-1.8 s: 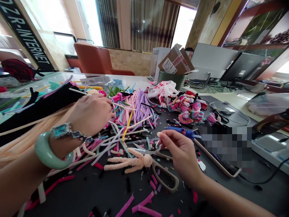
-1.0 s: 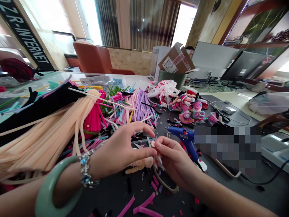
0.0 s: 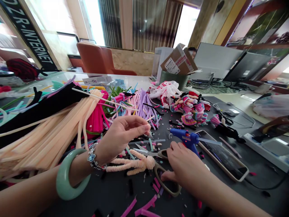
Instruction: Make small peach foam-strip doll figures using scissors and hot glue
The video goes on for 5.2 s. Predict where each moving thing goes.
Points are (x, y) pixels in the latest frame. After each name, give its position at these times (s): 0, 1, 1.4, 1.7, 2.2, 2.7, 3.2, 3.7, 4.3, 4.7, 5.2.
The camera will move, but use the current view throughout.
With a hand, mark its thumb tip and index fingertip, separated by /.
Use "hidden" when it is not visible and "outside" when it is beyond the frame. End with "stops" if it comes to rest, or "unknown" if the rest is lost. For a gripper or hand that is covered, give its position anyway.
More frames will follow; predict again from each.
scissors with tan handles: (160, 159) (158, 139) (165, 151) (158, 150) (157, 151) (159, 149) (164, 144) (159, 146) (159, 145) (174, 138) (161, 147)
small peach foam piece: (149, 128) (124, 112) (138, 128) (142, 135) (139, 131) (139, 130) (143, 128) (144, 128) (145, 129) (145, 129) (147, 130)
left hand: (150, 127)/(150, 129) (126, 114)/(124, 116) (142, 128)/(140, 133) (145, 141)/(141, 142) (144, 135)/(141, 137) (145, 135)/(141, 138) (145, 131)/(141, 133) (141, 134)/(143, 141) (140, 134)/(141, 139) (148, 131)/(144, 135) (149, 133)/(146, 128)
right hand: (165, 174)/(169, 160) (161, 164)/(153, 151) (152, 172)/(160, 144) (147, 176)/(160, 150) (150, 170)/(165, 160) (154, 166)/(172, 161) (153, 162)/(164, 147) (151, 169)/(167, 149) (156, 159)/(170, 150) (163, 147)/(173, 146) (150, 162)/(163, 148)

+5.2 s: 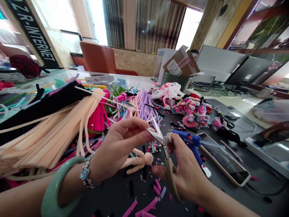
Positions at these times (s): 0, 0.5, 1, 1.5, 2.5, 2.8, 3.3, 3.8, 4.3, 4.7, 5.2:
scissors with tan handles: (166, 149) (163, 149) (160, 154) (159, 156) (164, 149) (159, 150) (159, 150) (160, 150) (164, 148) (160, 148) (160, 149)
small peach foam piece: (152, 131) (150, 132) (146, 137) (142, 135) (146, 135) (145, 136) (144, 136) (142, 135) stops
left hand: (154, 134)/(151, 129) (154, 136)/(152, 133) (150, 142)/(149, 137) (147, 138)/(149, 136) (147, 136)/(147, 137) (146, 138)/(147, 136) (146, 137)/(145, 135) (146, 137)/(146, 136) (147, 134)/(146, 137) (146, 135)/(145, 133) (145, 134)/(144, 133)
right hand: (153, 164)/(166, 150) (155, 164)/(165, 152) (146, 174)/(162, 163) (149, 171)/(162, 167) (151, 166)/(164, 151) (149, 168)/(164, 158) (149, 167)/(165, 156) (163, 158)/(167, 158) (154, 160)/(165, 150) (154, 163)/(165, 155) (156, 163)/(167, 157)

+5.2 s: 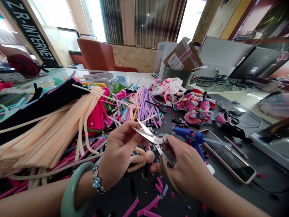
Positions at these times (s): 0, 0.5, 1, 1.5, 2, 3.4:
scissors with tan handles: (161, 147) (161, 149) (161, 149) (162, 148) (169, 144) (162, 152)
left hand: (145, 132)/(144, 131) (144, 134)/(143, 131) (144, 133)/(146, 133) (144, 132)/(145, 133) (142, 128)/(142, 129) (145, 156)/(142, 161)
right hand: (157, 161)/(169, 156) (161, 162)/(170, 159) (163, 160)/(170, 158) (162, 157)/(173, 160) (164, 148)/(173, 155) (186, 142)/(193, 148)

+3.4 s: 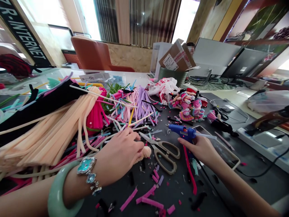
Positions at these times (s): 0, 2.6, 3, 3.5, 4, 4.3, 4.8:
blue hot glue gun: (186, 133) (182, 162) (183, 162) (180, 161) (184, 162) (189, 151) (182, 129)
peach foam-strip doll figure: (142, 153) (138, 163) stops
left hand: (143, 150)/(139, 155) (135, 176)/(141, 167) (135, 176)/(141, 168) (135, 176)/(141, 167) (134, 174)/(140, 168) (135, 175)/(138, 171) (130, 174)/(137, 170)
right hand: (180, 138)/(186, 143) (181, 171)/(180, 163) (181, 173)/(179, 168) (180, 172)/(179, 165) (184, 173)/(181, 165) (186, 159)/(191, 164) (177, 133)/(186, 140)

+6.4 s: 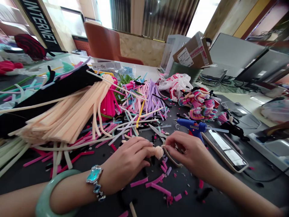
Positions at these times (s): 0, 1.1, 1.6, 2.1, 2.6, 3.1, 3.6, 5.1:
right hand: (167, 147)/(167, 152) (163, 146)/(162, 149) (164, 147)/(163, 150) (163, 145)/(163, 147) (161, 147)/(162, 149) (162, 146)/(162, 147) (162, 148)/(162, 150) (157, 129)/(157, 128)

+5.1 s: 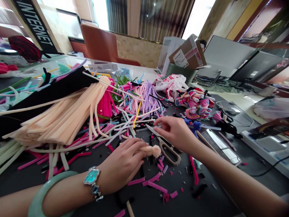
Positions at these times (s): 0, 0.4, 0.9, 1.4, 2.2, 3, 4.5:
left hand: (141, 158)/(152, 153) (142, 158)/(149, 152) (137, 136)/(138, 128) (153, 118)/(155, 112) (142, 75)/(140, 76) (142, 76)/(142, 80) (132, 67)/(138, 77)
right hand: (153, 128)/(153, 127) (137, 116)/(138, 110) (148, 108)/(147, 109) (159, 121)/(157, 124) (175, 99)/(170, 106) (169, 102)/(160, 95) (171, 102)/(169, 105)

